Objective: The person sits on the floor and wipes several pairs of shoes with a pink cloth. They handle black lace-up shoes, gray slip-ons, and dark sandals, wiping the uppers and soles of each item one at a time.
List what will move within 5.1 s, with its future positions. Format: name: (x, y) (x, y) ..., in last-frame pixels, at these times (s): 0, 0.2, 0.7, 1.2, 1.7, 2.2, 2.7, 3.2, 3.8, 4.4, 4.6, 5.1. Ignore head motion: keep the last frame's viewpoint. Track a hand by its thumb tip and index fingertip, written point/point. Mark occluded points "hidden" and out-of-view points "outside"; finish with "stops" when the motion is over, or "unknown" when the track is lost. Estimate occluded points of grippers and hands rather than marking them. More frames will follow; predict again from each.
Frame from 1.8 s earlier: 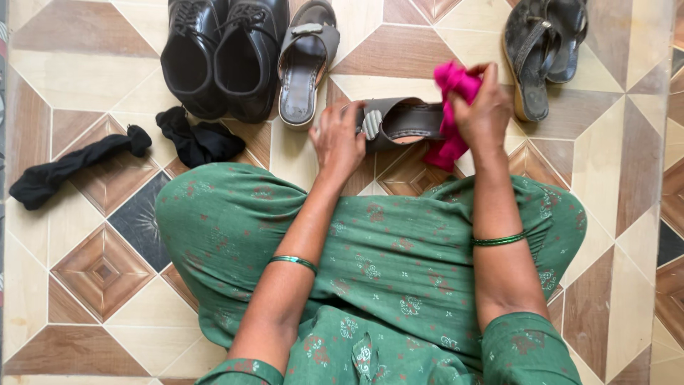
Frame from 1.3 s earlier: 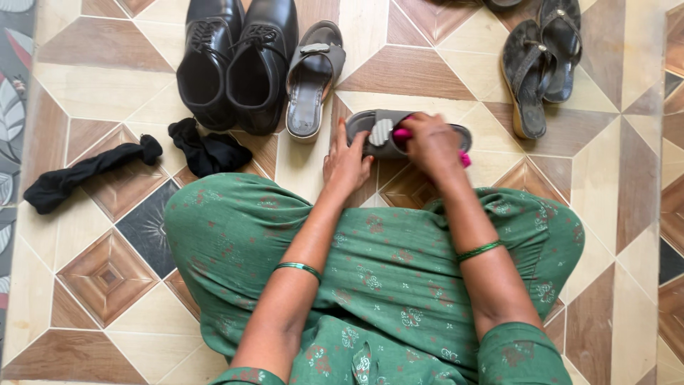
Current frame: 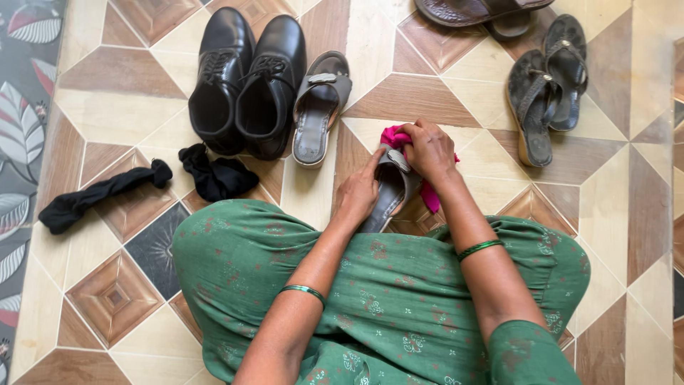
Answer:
pink cloth: (411, 158) (415, 148) (419, 154) (441, 148) (398, 165) (411, 167) (431, 180) (415, 185) (404, 184) (410, 173) (414, 171) (425, 179)
gray slip-on wedge sandal: (387, 187) (390, 182) (387, 180) (389, 163) (392, 153) (396, 141) (395, 135) (397, 137) (394, 137) stops
left hand: (372, 181)/(381, 146) (374, 180)/(373, 150) (370, 172)/(370, 155) (369, 161)/(365, 163) (372, 164)/(365, 160) (388, 184)/(361, 139) (388, 181)/(386, 139) (392, 179)/(390, 145) (405, 178)/(386, 143) (384, 189)/(383, 141) (389, 198)/(382, 144) (389, 205)/(370, 139)
right hand: (406, 141)/(400, 131) (416, 132)/(416, 120) (420, 148)/(416, 134) (448, 134)/(446, 117) (395, 171)/(390, 158) (403, 178)/(383, 156) (394, 166)/(398, 138) (413, 196)/(423, 153) (411, 211)/(411, 180) (383, 186)/(385, 163) (390, 182)/(387, 158) (384, 170)/(380, 144)

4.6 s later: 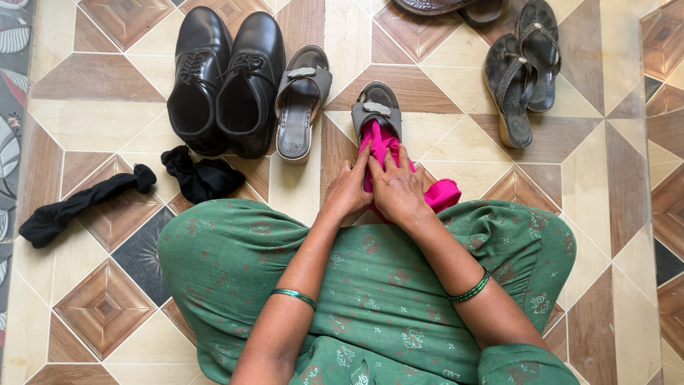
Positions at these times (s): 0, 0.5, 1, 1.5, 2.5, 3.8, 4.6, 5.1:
pink cloth: (398, 166) (410, 173) (421, 174) (424, 166) (410, 171) (398, 159) (394, 167) (422, 140)
gray slip-on wedge sandal: (377, 130) (372, 130) (370, 128) (370, 128) (368, 128) (367, 128) (368, 125) (364, 116)
left hand: (376, 194)/(366, 142) (376, 202)/(353, 137) (392, 202)/(357, 145) (385, 199)/(354, 138) (388, 195)/(351, 138) (384, 195)/(347, 134) (395, 187)/(350, 132) (391, 176)/(361, 129)
right hand: (375, 178)/(371, 154) (368, 167)/(363, 141) (363, 144)/(370, 135) (381, 162)/(366, 142) (380, 156)/(374, 141) (377, 161)/(360, 141) (395, 149)/(382, 140) (417, 110)/(420, 102)

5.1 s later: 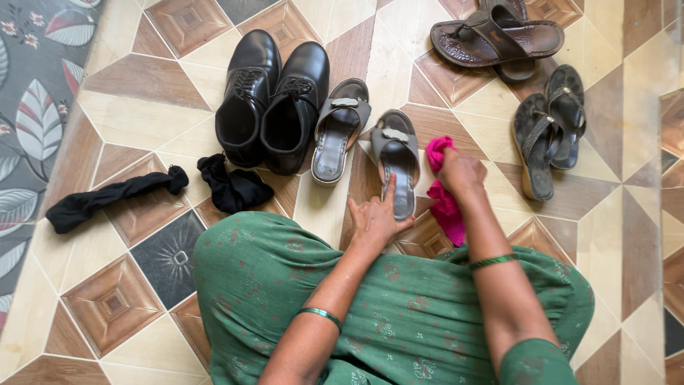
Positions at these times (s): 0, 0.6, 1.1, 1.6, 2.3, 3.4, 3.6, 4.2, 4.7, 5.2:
pink cloth: (444, 192) (408, 226) (391, 209) (390, 194) (484, 219) (477, 204) (487, 220) (478, 218) (478, 220) (478, 206)
gray slip-on wedge sandal: (397, 163) (386, 165) (373, 137) (370, 123) (383, 122) stops
gray slip-on wedge sandal: (339, 130) (342, 130) (334, 112) (330, 100) (344, 104) stops
dark thong sandal: (535, 145) (535, 145) (535, 145) (535, 145) (535, 145) (498, 154) (491, 162) (432, 169) (434, 174) (446, 148)
dark thong sandal: (566, 114) (566, 114) (566, 114) (566, 114) (566, 114) (553, 148) (550, 153) (545, 151) stops
left hand: (413, 222)/(390, 173) (360, 183)/(350, 147) (366, 161)/(349, 152) (343, 148)/(338, 125) (423, 213)/(428, 177) (419, 231)/(412, 186) (416, 230)/(412, 186) (419, 233)/(436, 193) (419, 238)/(435, 201) (437, 208)/(437, 175)
right hand: (444, 164)/(446, 157) (376, 220)/(416, 163) (360, 193)/(395, 141) (356, 179)/(391, 130) (481, 179)/(506, 182) (472, 181)/(498, 156) (482, 210)/(510, 174) (484, 212)/(473, 189) (466, 208)/(478, 196) (482, 195)/(468, 176)

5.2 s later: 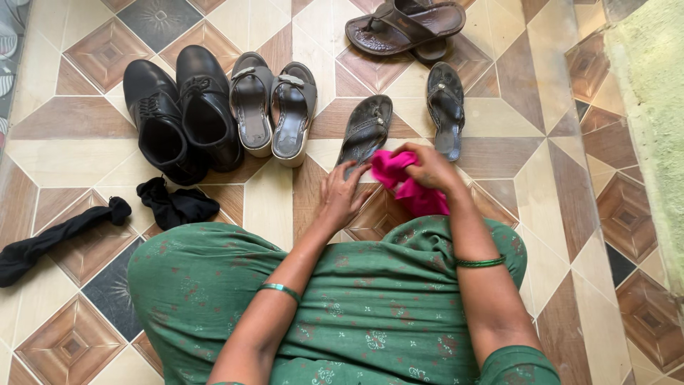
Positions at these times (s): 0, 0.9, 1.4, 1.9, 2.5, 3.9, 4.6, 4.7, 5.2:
pink cloth: (408, 182) (366, 189) (368, 189) (370, 168) (357, 188) (371, 168) (411, 178) (411, 171) (394, 154)
dark thong sandal: (364, 134) (363, 136) (363, 144) (361, 140) (353, 147) (353, 149) (363, 168) stops
left hand: (372, 192)/(365, 161) (342, 176)/(346, 174) (350, 191)/(338, 174) (348, 208)/(346, 183) (345, 199)/(327, 163) (342, 202)/(340, 167) (350, 210)/(341, 166) (350, 210)/(347, 167) (353, 205)/(355, 173)
right hand: (409, 171)/(394, 156) (381, 175)/(383, 144) (372, 166)/(379, 150) (374, 156)/(371, 143) (359, 189)/(345, 173) (358, 174)/(357, 171) (410, 157)/(418, 147) (410, 153)/(411, 141) (403, 149)/(395, 139)

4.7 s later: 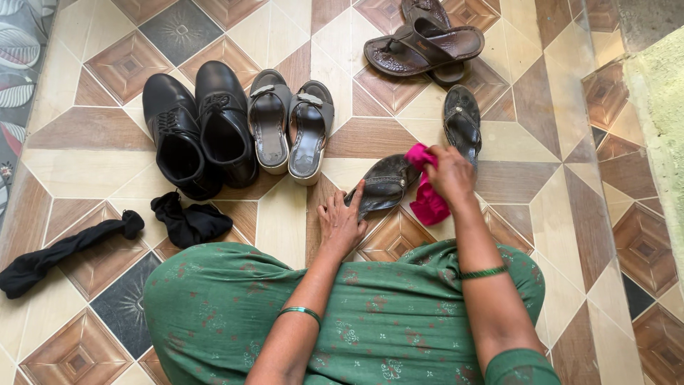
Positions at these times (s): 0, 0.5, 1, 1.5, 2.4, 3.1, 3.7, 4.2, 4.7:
pink cloth: (426, 185) (409, 167) (375, 206) (351, 177) (371, 206) (394, 173) (364, 181) (357, 186) (392, 172)
dark thong sandal: (383, 185) (383, 183) (305, 229) (305, 229) (305, 229) (329, 215) (352, 210) (354, 209) (360, 202)
left hand: (363, 223)/(362, 180) (366, 218)/(369, 186) (373, 187)/(359, 168) (336, 173)/(327, 152) (348, 193)/(356, 183) (329, 224)/(331, 189) (349, 214)/(349, 189) (355, 224)/(350, 192) (361, 216)/(352, 189)
right hand: (426, 167)/(428, 154) (418, 162)/(410, 152) (374, 188)/(370, 169) (375, 209)/(367, 186) (373, 177)/(354, 159) (393, 164)/(388, 148) (356, 190)/(358, 184) (365, 194)/(356, 179) (395, 173)/(397, 158)

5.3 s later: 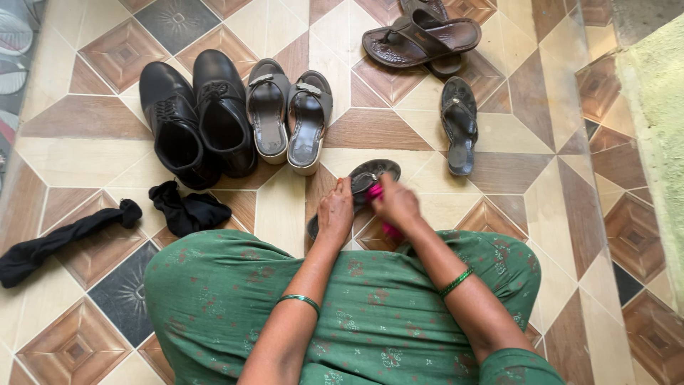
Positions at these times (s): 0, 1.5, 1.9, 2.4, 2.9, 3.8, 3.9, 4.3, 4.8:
pink cloth: (379, 200) (391, 168) (421, 169) (401, 182) (397, 186) (387, 173) (375, 201) (381, 178) (388, 163)
dark thong sandal: (358, 192) (368, 193) (358, 181) (359, 176) (363, 171) (366, 174) (367, 175) (364, 177) (370, 188)
left hand: (343, 196)/(345, 182) (368, 211)/(361, 185) (353, 209)/(341, 174) (353, 218)/(336, 176) (352, 219)/(339, 174) (349, 202)/(357, 168) (351, 201)/(349, 165) (354, 206)/(337, 171) (361, 213)/(360, 186)
right hand: (377, 196)/(388, 182) (390, 169)/(391, 160) (425, 158)/(431, 145) (366, 175)/(365, 174) (368, 176)/(366, 174) (382, 178)/(386, 166) (367, 194)/(371, 186) (383, 186)/(390, 170) (387, 171)/(386, 156)

